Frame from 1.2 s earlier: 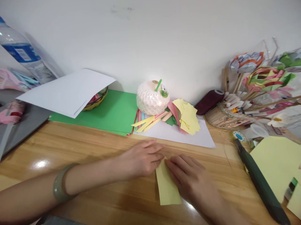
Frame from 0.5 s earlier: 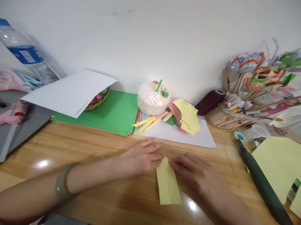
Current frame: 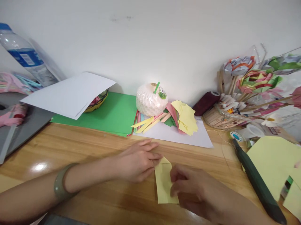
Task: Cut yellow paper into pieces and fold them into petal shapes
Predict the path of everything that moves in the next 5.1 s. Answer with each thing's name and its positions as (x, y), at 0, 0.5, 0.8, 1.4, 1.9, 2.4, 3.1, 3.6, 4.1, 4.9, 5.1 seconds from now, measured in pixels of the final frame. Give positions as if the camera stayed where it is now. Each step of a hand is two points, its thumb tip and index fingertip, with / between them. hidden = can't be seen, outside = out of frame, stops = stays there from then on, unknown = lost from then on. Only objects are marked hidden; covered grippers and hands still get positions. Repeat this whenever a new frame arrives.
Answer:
small folded yellow paper piece: (165, 181) (169, 151) (169, 152) (169, 151) (169, 151) (170, 151) (166, 178) (173, 178) stops
right hand: (185, 198)/(179, 203) (172, 167)/(167, 169) (172, 162)/(168, 165) (170, 158)/(173, 166) (171, 159)/(173, 164) (175, 163)/(168, 164) (175, 167)/(169, 165) (171, 159)/(171, 163) (173, 163)/(167, 163) (174, 169)/(164, 163) (174, 169)/(167, 167)

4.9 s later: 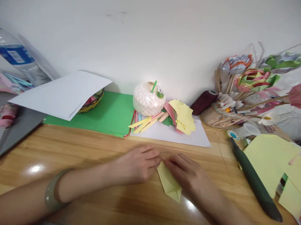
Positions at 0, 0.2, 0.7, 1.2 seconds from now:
small folded yellow paper piece: (169, 180) (170, 180) (169, 157) (167, 163)
left hand: (156, 168)/(160, 164) (156, 168)/(160, 164) (156, 166)/(153, 165) (156, 164)/(152, 166)
right hand: (172, 169)/(162, 164) (172, 169)/(165, 168) (192, 169)/(186, 170) (181, 162)/(177, 165)

